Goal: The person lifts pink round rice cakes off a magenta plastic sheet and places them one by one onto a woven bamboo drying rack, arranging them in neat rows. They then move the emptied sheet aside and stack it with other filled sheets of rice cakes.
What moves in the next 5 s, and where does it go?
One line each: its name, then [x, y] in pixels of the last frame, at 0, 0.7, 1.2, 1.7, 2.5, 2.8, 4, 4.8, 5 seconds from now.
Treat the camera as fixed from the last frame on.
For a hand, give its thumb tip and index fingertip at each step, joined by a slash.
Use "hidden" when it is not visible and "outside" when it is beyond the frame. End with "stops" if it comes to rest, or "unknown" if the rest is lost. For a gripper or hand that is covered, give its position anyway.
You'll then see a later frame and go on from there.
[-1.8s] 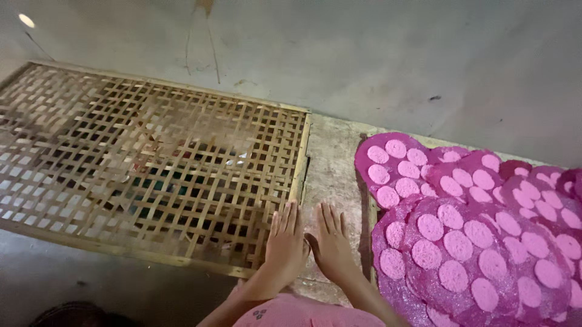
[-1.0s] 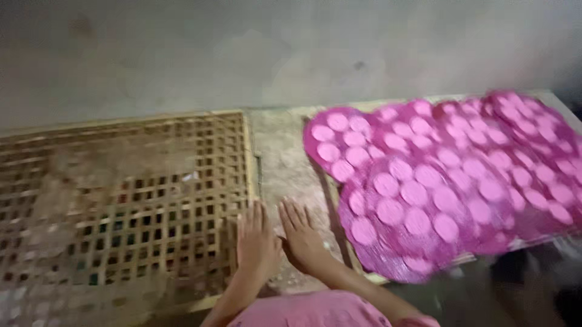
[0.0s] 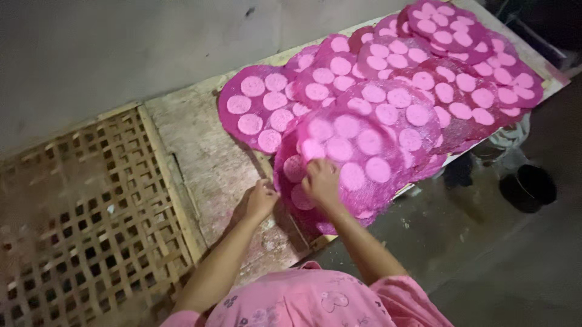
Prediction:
magenta plastic sheet: [344, 154] [327, 184] [328, 180] [317, 189] [190, 217] [66, 255] [45, 274] stops
magenta plastic sheet: hidden [325, 124] [317, 122] [306, 133] [156, 157] [50, 192] [46, 201] stops
pink round rice cake: [369, 142] [351, 164] [351, 160] [338, 165] [210, 180] [76, 216] [87, 225] [146, 122] [133, 121]
pink round rice cake: [346, 125] [327, 151] [325, 148] [311, 156] [187, 176] [52, 220] [33, 245] [33, 245] [47, 247]
pink round rice cake: [377, 170] [364, 192] [364, 186] [353, 191] [224, 193] [110, 230] [77, 243] stops
pink round rice cake: [339, 149] [322, 177] [322, 173] [309, 182] [180, 210] [47, 256] [17, 278] stops
pink round rice cake: [352, 176] [337, 204] [338, 199] [327, 207] [204, 233] [80, 270] [52, 284] stops
pink round rice cake: [320, 129] [301, 157] [300, 154] [286, 165] [153, 186] [3, 249] outside stops
pink round rice cake: [313, 150] [295, 181] [296, 180] [282, 193] [149, 221] [14, 287] outside stops
pink round rice cake: [313, 187] [307, 208] [310, 205] [300, 216] [170, 255] [47, 304] [26, 321] stops
left hand: [280, 190]/[268, 178] [280, 164]/[274, 156] [285, 171]/[278, 164] [271, 182]/[267, 169] [149, 194]/[159, 193] [1, 263]/outside [92, 224]/[76, 220] [50, 252]/[22, 250] [54, 256]/[32, 255]
right hand: [304, 179]/[307, 167] [379, 188]/[384, 187] [379, 199]/[388, 194] [366, 205]/[374, 197] [263, 194]/[262, 178] [175, 218]/[175, 200] [188, 210]/[188, 192] [148, 120]/[150, 114] [142, 117]/[140, 105]

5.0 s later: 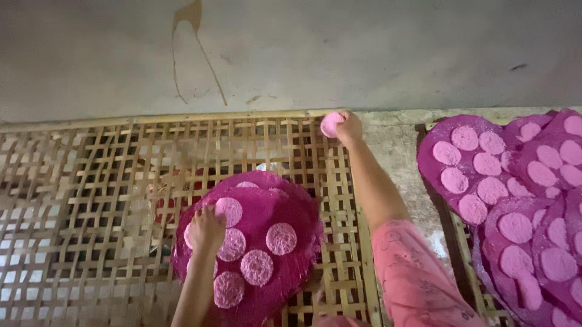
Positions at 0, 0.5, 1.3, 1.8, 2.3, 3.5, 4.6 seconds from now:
pink round rice cake: [228, 212] [263, 190] [335, 149] [343, 150] stops
pink round rice cake: [281, 239] [281, 239] [283, 241] [318, 222] [340, 171] [346, 172] [346, 172]
pink round rice cake: [231, 244] [231, 244] [231, 244] [231, 244] [231, 244] [343, 196] [348, 202]
pink round rice cake: [256, 267] [256, 267] [256, 267] [256, 267] [256, 267] [265, 266] [340, 222]
pink round rice cake: [190, 235] [190, 235] [190, 235] [190, 235] [190, 235] [190, 235] [204, 232]
left hand: [223, 217]/[206, 207] [265, 196]/[261, 188] [276, 242]/[270, 231] [310, 241]/[305, 228] [231, 243]/[223, 230] [263, 264]/[259, 256] [202, 231]/[198, 232]
right hand: [336, 121]/[338, 108] [309, 155]/[304, 164] [340, 146]/[342, 131] [328, 213]/[322, 212] [346, 165]/[346, 153] [345, 187]/[352, 170] [330, 220]/[337, 205]

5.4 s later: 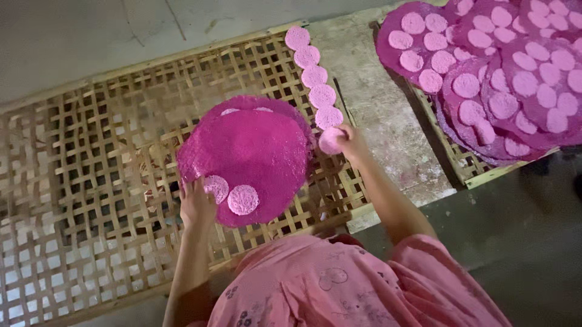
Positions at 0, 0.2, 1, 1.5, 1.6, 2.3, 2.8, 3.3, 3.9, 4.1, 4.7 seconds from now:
magenta plastic sheet: [244, 163] [244, 163] [244, 163] [244, 163] [244, 163] [244, 163] [244, 163] [244, 165] [138, 224] stops
pink round rice cake: [216, 189] [217, 189] [343, 164] stops
pink round rice cake: [243, 200] [243, 200] [244, 203] [310, 206] [329, 198] [356, 188] stops
pink round rice cake: hidden hidden hidden hidden hidden hidden hidden [259, 110] [257, 120] [257, 118] [386, 194]
left hand: [211, 191]/[199, 174] [210, 188]/[203, 182] [239, 207]/[228, 190] [311, 221]/[305, 204] [315, 221]/[311, 203] [289, 214]/[283, 200] [261, 198]/[240, 182] [193, 195]/[182, 197] [82, 250]/[54, 253] [129, 200]/[92, 197] [301, 179]/[304, 174]
right hand: [335, 135]/[333, 124] [341, 133]/[341, 121] [346, 166]/[348, 152] [323, 205]/[313, 208] [336, 202]/[331, 197] [354, 186]/[361, 171] [291, 179]/[293, 174] [287, 118]/[286, 112] [260, 130]/[257, 124] [262, 119]/[264, 116] [392, 194]/[394, 185]

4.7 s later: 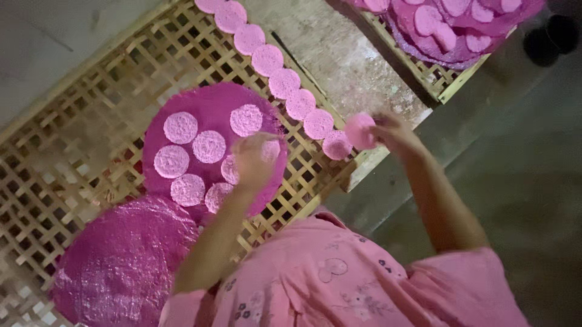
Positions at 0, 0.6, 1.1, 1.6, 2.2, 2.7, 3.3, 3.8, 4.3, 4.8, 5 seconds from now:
pink round rice cake: [337, 144] [343, 148] [336, 139] [323, 128] stops
pink round rice cake: [361, 131] [369, 158] [336, 163] [340, 146] stops
pink round rice cake: [246, 120] [246, 120] [246, 120] [246, 120] [230, 104] [235, 78] [237, 75] [166, 1] outside stops
pink round rice cake: [180, 127] [180, 127] [180, 127] [180, 127] [180, 127] [180, 127] [180, 127] [176, 115] [178, 109] [192, 27] [193, 24]
left hand: [273, 150]/[274, 143] [335, 147]/[331, 134] [327, 135]/[329, 124] [223, 142]/[218, 133] [174, 164]/[163, 155] [179, 133]/[170, 122] [171, 131]/[163, 123] [177, 120]/[154, 116] [178, 104]/[175, 106] [164, 146]/[138, 147] [163, 158]/[151, 161]
right hand: [367, 129]/[365, 119] [376, 156]/[375, 146] [344, 163]/[341, 149] [302, 139]/[298, 123] [240, 114]/[234, 99] [228, 56]/[230, 54] [233, 72]/[230, 64] outside [179, 42]/[185, 46] [195, 23]/[186, 10] [199, 19]/outside

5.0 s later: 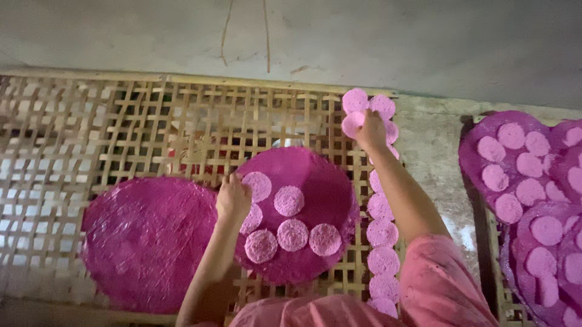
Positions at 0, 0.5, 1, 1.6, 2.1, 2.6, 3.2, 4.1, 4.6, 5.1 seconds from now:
magenta plastic sheet: [291, 214] [291, 214] [291, 214] [291, 214] [291, 214] [294, 206] [240, 208] [237, 212] stops
pink round rice cake: [256, 186] [299, 182] [353, 149] [358, 157] stops
pink round rice cake: [288, 201] [288, 201] [291, 198] [335, 193] [358, 171] [359, 181] stops
pink round rice cake: [251, 218] [251, 218] [251, 218] [251, 218] [251, 218] [251, 218] [318, 217] [361, 211] stops
pink round rice cake: [325, 240] [325, 240] [325, 240] [325, 240] [325, 240] [325, 240] [325, 240] [285, 233] [350, 228] [359, 239]
pink round rice cake: [292, 234] [292, 234] [292, 234] [292, 234] [292, 234] [292, 234] [292, 234] [292, 234] [292, 234] [256, 232]
left hand: [248, 185]/[238, 179] [302, 185]/[292, 175] [283, 199]/[279, 184] [306, 210]/[302, 197] [234, 203]/[223, 188] [238, 184]/[232, 172] [180, 207]/[169, 199] [292, 232]/[289, 222] [243, 236]/[233, 210] [256, 235]/[253, 224]
right hand: [360, 123]/[364, 108] [310, 170]/[304, 173] [359, 144]/[360, 130] [343, 184]/[337, 185] [363, 167]/[369, 149] [280, 208]/[283, 199] [327, 207]/[329, 200] [335, 214]/[335, 210] [355, 225]/[360, 211] [319, 238]/[318, 229]

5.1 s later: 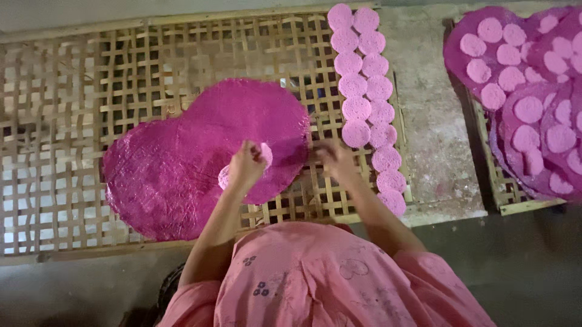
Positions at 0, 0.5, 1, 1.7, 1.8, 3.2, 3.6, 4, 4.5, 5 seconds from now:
magenta plastic sheet: [244, 141] [244, 141] [244, 141] [244, 141] [241, 146] [100, 171] [195, 153] stops
magenta sheet with rice cakes: [491, 55] [491, 55] [491, 55] [491, 55] [491, 55] [491, 55] [491, 55] [491, 48] [412, 106] [427, 95]
pink round rice cake: [264, 155] [353, 165] [360, 162] stops
pink round rice cake: [226, 178] [239, 179] [246, 190] [363, 193] [363, 191] [361, 193] [361, 193] [361, 193] hidden hidden
left hand: [264, 159]/[260, 152] [240, 184]/[228, 159] [247, 193]/[245, 190] [273, 191]/[269, 178] [236, 171]/[222, 158] [136, 175]/[104, 168] [287, 154]/[272, 136] [373, 159]/[368, 142] [392, 119]/[371, 119] [391, 89]/[380, 80]
right hand: [323, 151]/[321, 145] [354, 168]/[360, 152] [337, 178]/[343, 162] [365, 193]/[369, 178] [368, 193]/[373, 177] [395, 167]/[403, 157] [455, 116]/[469, 102] [461, 75]/[463, 73] [452, 85]/[463, 75] [484, 62]/[484, 62]

